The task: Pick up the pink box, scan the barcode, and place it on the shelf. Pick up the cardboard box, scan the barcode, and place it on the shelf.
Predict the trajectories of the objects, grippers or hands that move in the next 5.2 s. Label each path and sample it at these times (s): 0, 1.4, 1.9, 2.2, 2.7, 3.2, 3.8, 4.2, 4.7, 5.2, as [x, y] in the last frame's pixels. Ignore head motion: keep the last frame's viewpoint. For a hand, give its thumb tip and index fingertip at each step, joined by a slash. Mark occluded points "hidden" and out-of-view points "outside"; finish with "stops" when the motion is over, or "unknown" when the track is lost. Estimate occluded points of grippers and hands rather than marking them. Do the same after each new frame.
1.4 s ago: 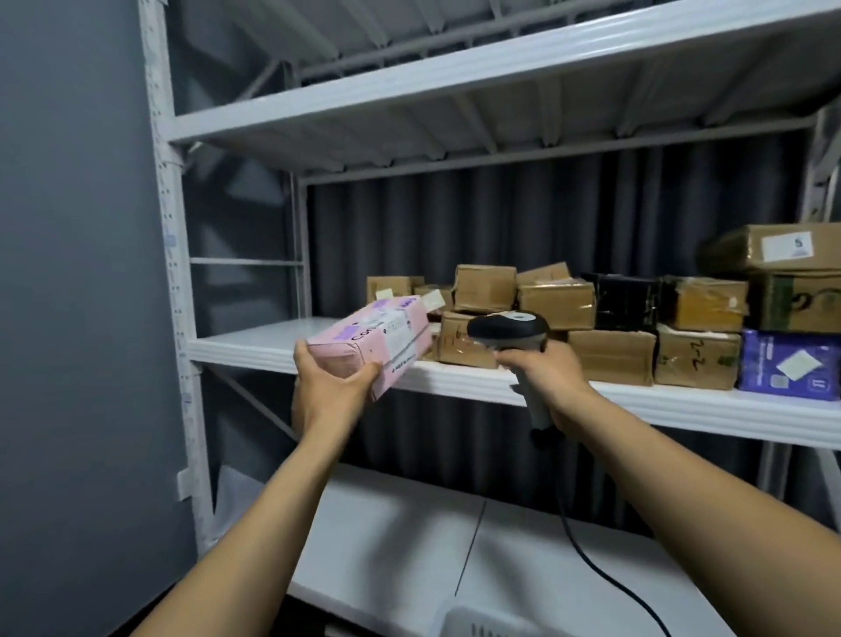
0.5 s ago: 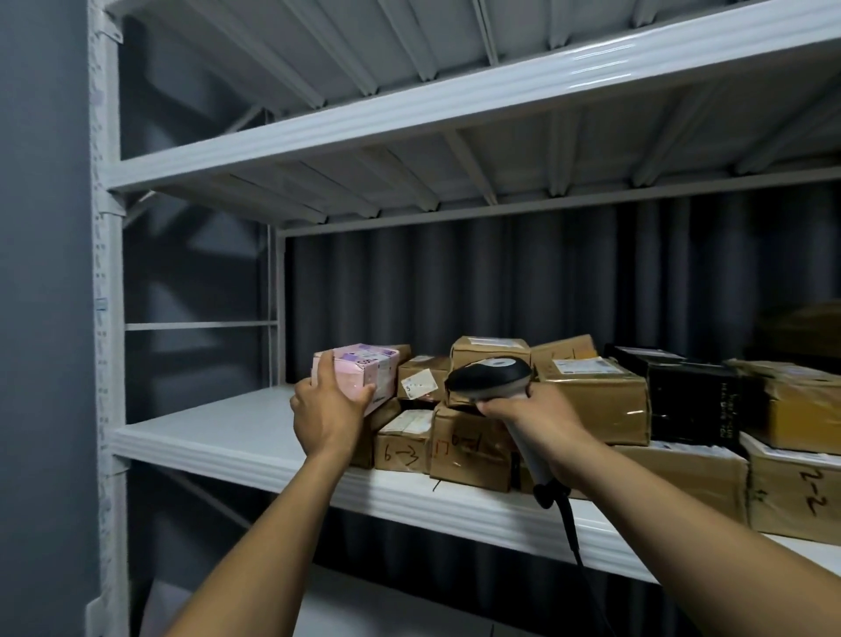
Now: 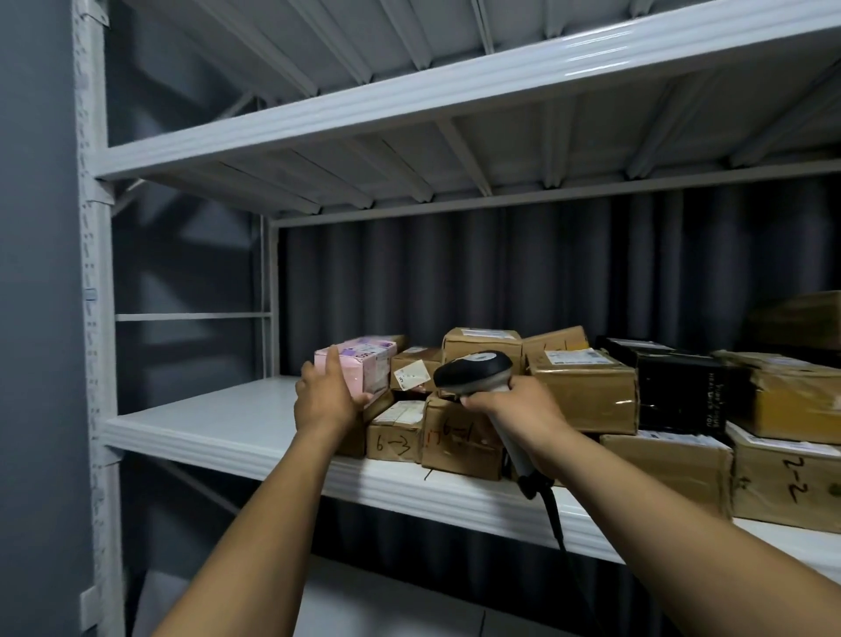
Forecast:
handheld barcode scanner: [481, 385] outside outside outside outside outside outside outside outside outside
left hand: [372, 391]/[332, 345] outside outside outside outside outside outside outside outside outside
right hand: [461, 397]/[470, 397] outside outside outside outside outside outside outside outside outside

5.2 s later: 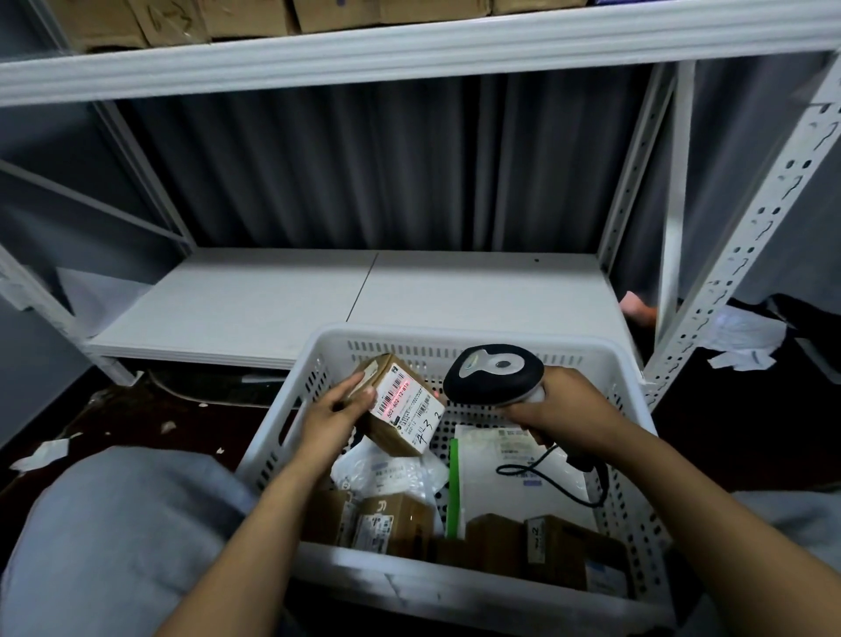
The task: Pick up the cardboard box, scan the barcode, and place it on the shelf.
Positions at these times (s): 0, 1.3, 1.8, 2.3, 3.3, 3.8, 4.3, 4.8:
handheld barcode scanner: [499, 381] [455, 283] outside outside outside outside outside [375, 120]
cardboard box marked 4-3: [397, 405] [317, 317] outside outside outside outside outside outside
left hand: [374, 392]/[366, 371] [273, 257]/[312, 288] [115, 21]/outside outside outside outside outside [282, 167]/[273, 130]
right hand: [503, 411]/[513, 408] [418, 301]/[416, 283] outside outside outside outside outside [362, 155]/[384, 159]

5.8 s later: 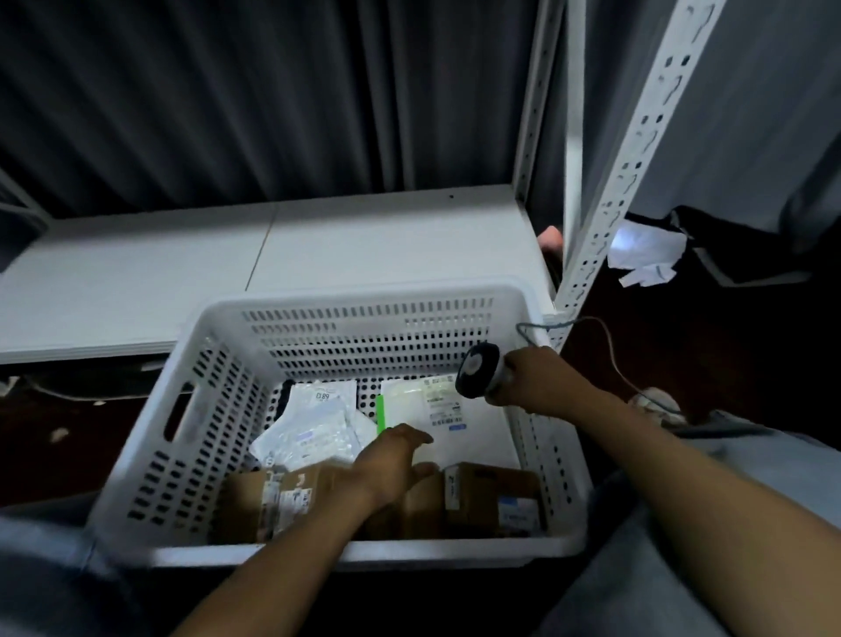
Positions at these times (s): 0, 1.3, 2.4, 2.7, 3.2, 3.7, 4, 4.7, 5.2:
handheld barcode scanner: [484, 373] [453, 332] [434, 316] [434, 323] [441, 323] [432, 316] [437, 291] [135, 49] outside
cardboard box marked 4-2: [493, 500] [385, 380] [355, 380] [309, 367] [297, 365] [309, 360] [337, 352] outside outside
left hand: [434, 463]/[430, 432] [336, 368]/[337, 354] [320, 386]/[294, 346] [296, 404]/[259, 366] [292, 403]/[244, 365] [291, 387]/[259, 359] [294, 359]/[286, 334] outside outside
right hand: [488, 398]/[513, 391] [447, 363]/[443, 344] [419, 340]/[422, 325] [429, 346]/[440, 357] [440, 348]/[450, 353] [428, 342]/[434, 338] [414, 318]/[418, 299] [96, 98]/[112, 81] outside

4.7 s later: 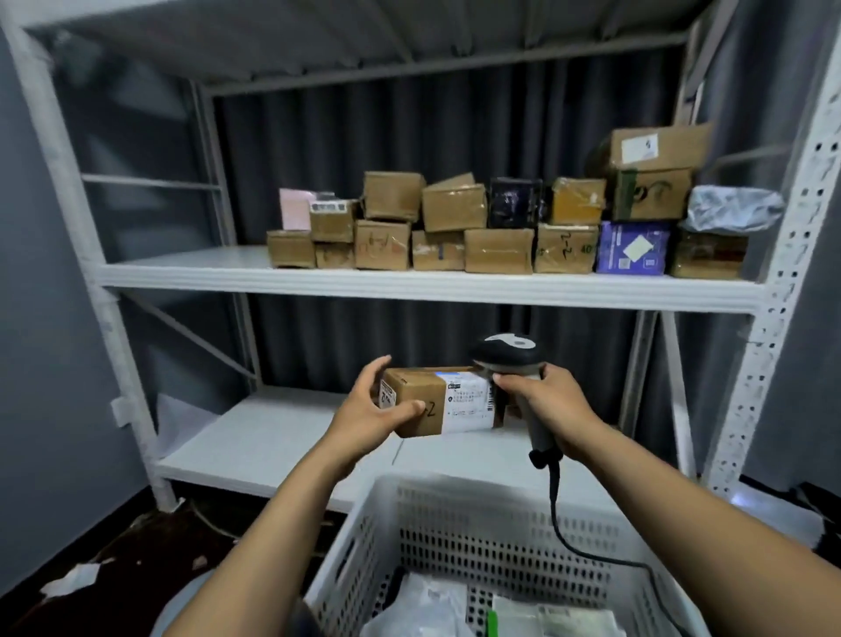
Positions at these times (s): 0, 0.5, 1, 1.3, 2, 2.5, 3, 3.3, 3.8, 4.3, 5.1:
handheld barcode scanner: [514, 365] [395, 259] [331, 242] [331, 242] [343, 241] [425, 321] [544, 509] [590, 566] [597, 588] [596, 550] [609, 514]
cardboard box marked 4-2: [440, 401] [314, 287] [231, 245] [245, 256] stops
cardboard box marked 3-3: outside outside outside outside outside outside outside outside outside [544, 632] [541, 522]
left hand: [422, 403]/[393, 355] [305, 281]/[264, 256] [240, 246]/[194, 229] [255, 251]/[213, 239] [263, 262]/[252, 243] [344, 340]/[337, 318] [455, 521]/[451, 490] outside/[504, 607] outside outside/[508, 597] [513, 538]/[479, 491]
right hand: [495, 378]/[497, 372] [381, 275]/[388, 273] [323, 257]/[327, 254] [325, 255]/[330, 252] [338, 254]/[343, 252] [423, 340]/[434, 339] [552, 540]/[554, 527] [600, 588]/[612, 592] [599, 606]/[610, 607] [590, 570]/[596, 571] [589, 508]/[577, 516]

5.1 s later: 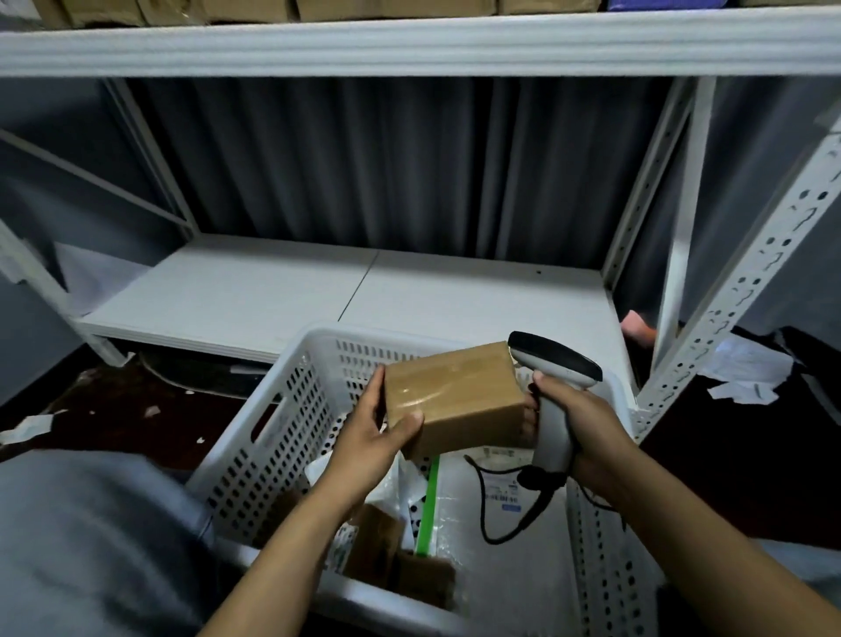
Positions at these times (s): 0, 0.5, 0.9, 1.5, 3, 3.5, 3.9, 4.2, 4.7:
handheld barcode scanner: [555, 381] [533, 390] [510, 390] [492, 390] [456, 316] [169, 49] outside outside outside
cardboard box marked 3-3: [455, 398] [452, 411] [425, 404] [375, 411] [350, 323] [53, 70] outside outside outside
left hand: [423, 412]/[389, 357] [416, 402]/[391, 378] [402, 414]/[378, 379] [366, 425]/[338, 379] [300, 281]/[301, 298] [45, 67]/[56, 64] outside outside outside
right hand: [530, 375]/[515, 383] [508, 395]/[509, 388] [486, 409]/[488, 394] [488, 417]/[498, 419] [426, 327]/[422, 315] [118, 57]/[140, 57] outside outside outside

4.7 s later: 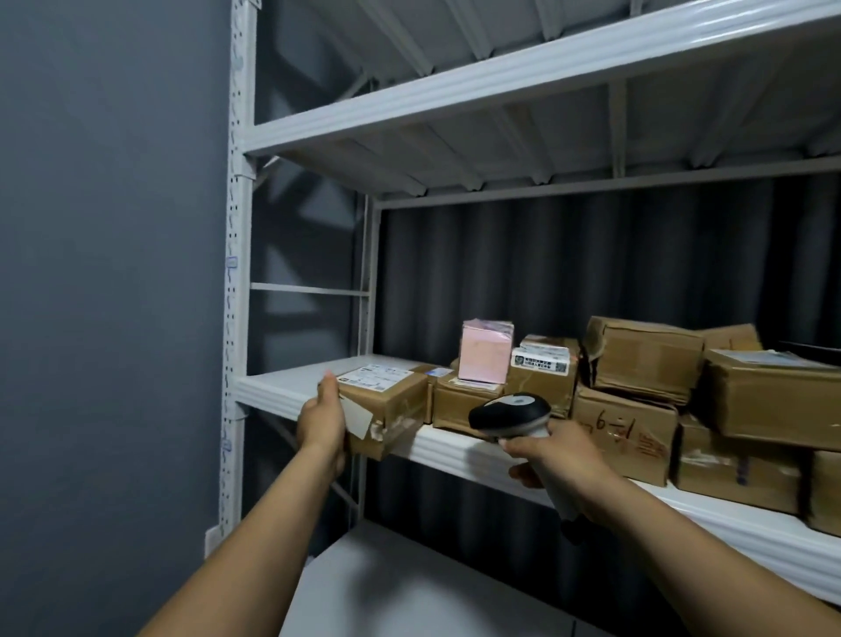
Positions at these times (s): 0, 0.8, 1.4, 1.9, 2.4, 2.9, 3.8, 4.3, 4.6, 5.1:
handheld barcode scanner: [515, 423] [521, 426] [527, 422] [540, 392] [549, 387] [649, 413] outside outside outside outside
cardboard box marked 3-3: [381, 407] [389, 389] [381, 365] [423, 346] [426, 346] [420, 350] [420, 350] hidden hidden hidden
left hand: [330, 368]/[351, 395] [409, 393]/[332, 362] [407, 380]/[357, 347] [443, 351]/[394, 325] [438, 363]/[400, 324] [474, 402]/[453, 351] outside outside outside outside
right hand: [499, 442]/[501, 437] [506, 444]/[508, 439] [513, 442]/[516, 437] [528, 415]/[533, 412] [537, 411]/[545, 409] [639, 449]/[641, 440] outside unknown

